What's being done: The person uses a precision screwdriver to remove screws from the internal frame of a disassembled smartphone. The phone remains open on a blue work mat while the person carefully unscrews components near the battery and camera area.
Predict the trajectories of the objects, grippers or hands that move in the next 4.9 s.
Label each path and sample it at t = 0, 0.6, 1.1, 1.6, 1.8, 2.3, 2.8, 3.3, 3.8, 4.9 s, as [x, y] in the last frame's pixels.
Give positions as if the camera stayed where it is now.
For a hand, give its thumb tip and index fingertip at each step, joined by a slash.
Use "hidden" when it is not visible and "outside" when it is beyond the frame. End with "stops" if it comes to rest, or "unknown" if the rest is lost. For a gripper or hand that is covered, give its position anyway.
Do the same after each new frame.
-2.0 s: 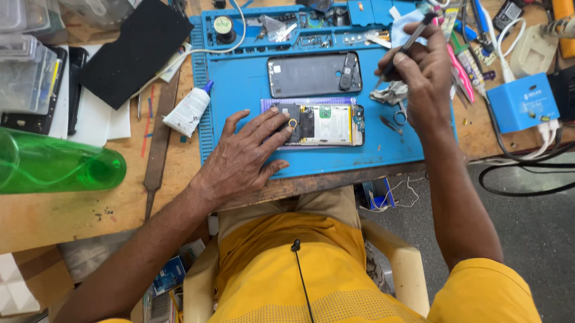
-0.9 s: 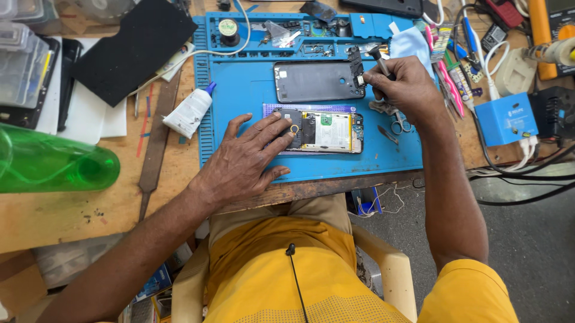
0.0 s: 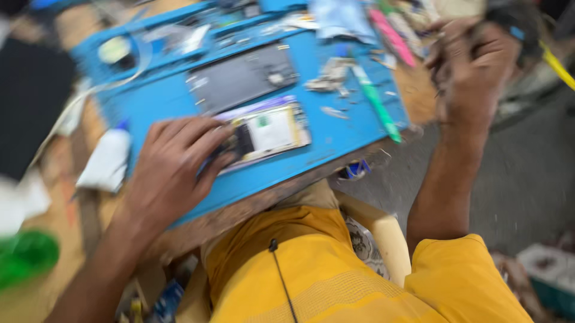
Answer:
black and silver precision screwdriver: [375, 97] [426, 158] [460, 134] [461, 138] [458, 136] [456, 130] [410, 94] [403, 120] [348, 122] [328, 100]
small black speaker module: [268, 72] [268, 72] [268, 72] [268, 72] [268, 72] [268, 72] [281, 80] [296, 88] [314, 122] [306, 116]
left hand: [230, 159]/[230, 133] [237, 203]/[230, 175] [228, 199]/[214, 174] [231, 196]/[216, 171] [234, 194]/[223, 165] [269, 181]/[236, 127] [267, 77]/[284, 63] [294, 75]/[287, 84] [297, 128]/[303, 122] [282, 148]/[280, 114]
right hand: [451, 24]/[435, 37] [413, 152]/[411, 144] [442, 127]/[446, 125] [445, 131]/[446, 128] [446, 129]/[444, 132] [450, 133]/[447, 128] [391, 91]/[387, 90] [378, 119]/[376, 115] [318, 145]/[318, 115] [307, 118]/[304, 95]

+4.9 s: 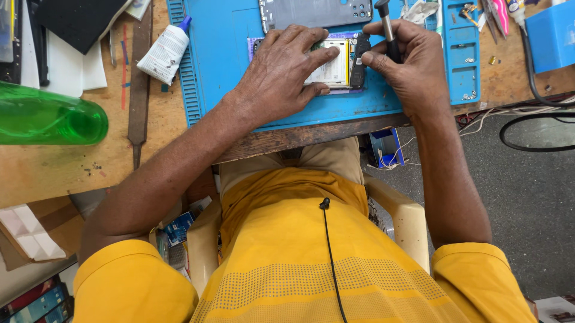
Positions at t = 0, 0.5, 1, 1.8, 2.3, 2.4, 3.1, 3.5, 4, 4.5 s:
black and silver precision screwdriver: [391, 43] [382, 46] [375, 62] [365, 51] [369, 53] [370, 53] [375, 57] [377, 59] [425, 64] [468, 94]
small black speaker module: [359, 61] [357, 63] [355, 70] [337, 66] [342, 63] [343, 62] [350, 51] [351, 52] [342, 65] [345, 70]
opened smartphone body: [314, 65] [314, 66] [313, 67] [311, 64] [314, 61] [321, 57] [305, 58] [306, 57] [301, 69] [301, 66]
left hand: [324, 90]/[333, 50] [322, 91]/[335, 48] [326, 92]/[338, 48] [320, 87]/[338, 36] [319, 87]/[341, 28] [323, 74]/[344, 26] [360, 26]/[347, 24] [358, 27]/[353, 25] [346, 37]/[349, 32] [324, 103]/[341, 66]
right hand: [361, 60]/[366, 32] [355, 68]/[359, 39] [355, 73]/[355, 41] [352, 57]/[360, 42] [343, 37]/[343, 30] [341, 33]/[339, 42] [353, 70]/[353, 64] [353, 69]/[355, 61] [395, 63]/[400, 49] [456, 82]/[443, 83]

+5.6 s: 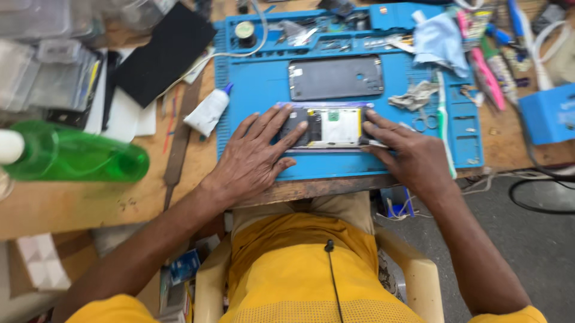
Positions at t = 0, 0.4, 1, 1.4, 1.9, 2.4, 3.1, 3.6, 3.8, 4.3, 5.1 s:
black and silver precision screwdriver: [381, 145] [375, 153] [396, 173] [399, 171] [399, 169] [402, 168] [410, 167] [432, 175] [451, 181] [535, 188] [528, 187]
black phone back cover: [335, 77] [335, 77] [342, 80] [363, 63] [354, 35] [358, 37] [341, 82] [335, 80] stops
left hand: [295, 162]/[302, 123] [300, 168]/[303, 122] [321, 102]/[317, 95] [326, 77]/[321, 72] [317, 37]/[317, 45] [326, 38]/[328, 43] [317, 90]/[333, 80] [298, 149]/[301, 116] [297, 147]/[302, 116] [285, 147]/[299, 120] [282, 149]/[292, 123]
right hand: [368, 150]/[365, 127] [359, 157]/[365, 126] [372, 153]/[391, 130] [381, 149]/[400, 128] [383, 148]/[401, 128] [385, 147]/[401, 128] [391, 144]/[406, 131] [421, 156]/[421, 131] [451, 161]/[427, 135] [513, 167]/[532, 163] [495, 171]/[508, 173]

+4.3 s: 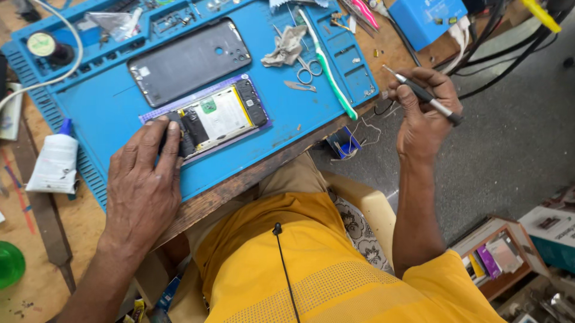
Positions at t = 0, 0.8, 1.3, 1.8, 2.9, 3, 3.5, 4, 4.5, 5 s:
black and silver precision screwdriver: [424, 95] [419, 96] [424, 93] [502, 96] [241, 120] [241, 119] [239, 123] [236, 115] [177, 104] [162, 107]
left hand: [175, 159]/[173, 124] [177, 161]/[171, 128] [177, 160]/[171, 127] [177, 161]/[173, 131] [192, 162]/[186, 133] [193, 161]/[186, 133] [194, 161]/[187, 132] [194, 160]/[187, 131] [194, 164]/[186, 131] [200, 171]/[190, 135]
right hand: [400, 82]/[415, 71] [388, 92]/[400, 88] [401, 88]/[409, 85] [502, 88]/[509, 73] [220, 126]/[216, 115] [220, 127]/[216, 115] [219, 130]/[216, 119] [210, 122]/[207, 109] [179, 116]/[153, 72] [170, 111]/[131, 86]

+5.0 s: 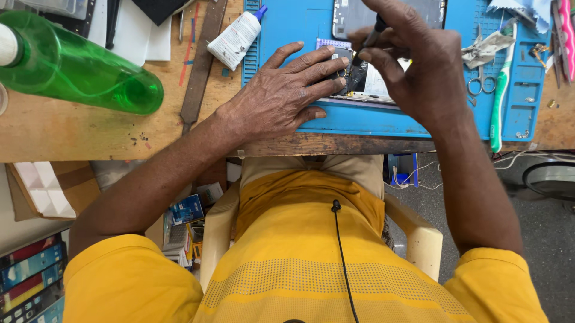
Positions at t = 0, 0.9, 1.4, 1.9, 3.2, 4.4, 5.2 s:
black and silver precision screwdriver: [368, 42] [367, 45] [366, 44] [552, 132] outside [478, 83] [402, 29]
left hand: [325, 117]/[340, 82] [323, 115]/[339, 83] [326, 113]/[342, 81] [318, 106]/[324, 73] [305, 104]/[315, 51] [312, 102]/[328, 65] [318, 102]/[334, 64]
right hand: [363, 50]/[373, 8] [352, 57]/[373, 7] [354, 61]/[364, 8] [552, 133]/[566, 126] [565, 153]/outside [457, 81]/[556, 78] [382, 33]/outside

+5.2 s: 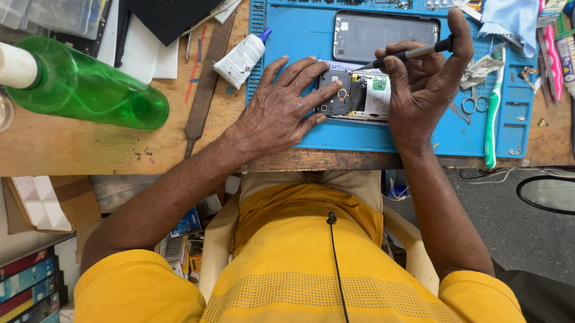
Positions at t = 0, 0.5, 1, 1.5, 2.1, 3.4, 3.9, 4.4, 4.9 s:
black and silver precision screwdriver: [403, 57] [391, 69] [380, 75] stops
left hand: [323, 120]/[338, 85] [323, 121]/[322, 65] [325, 120]/[323, 63] [326, 119]/[323, 63] [326, 118]/[323, 64] [326, 118]/[326, 73] [323, 118]/[324, 83] [322, 120]/[328, 97] [323, 119]/[325, 77]
right hand: [384, 59]/[449, 29] [379, 73]/[438, 43] [369, 78]/[420, 44] [371, 78]/[421, 45] [372, 78]/[421, 47] [373, 75]/[427, 45] [370, 76]/[423, 44] [372, 78]/[423, 48] [372, 78]/[425, 49]

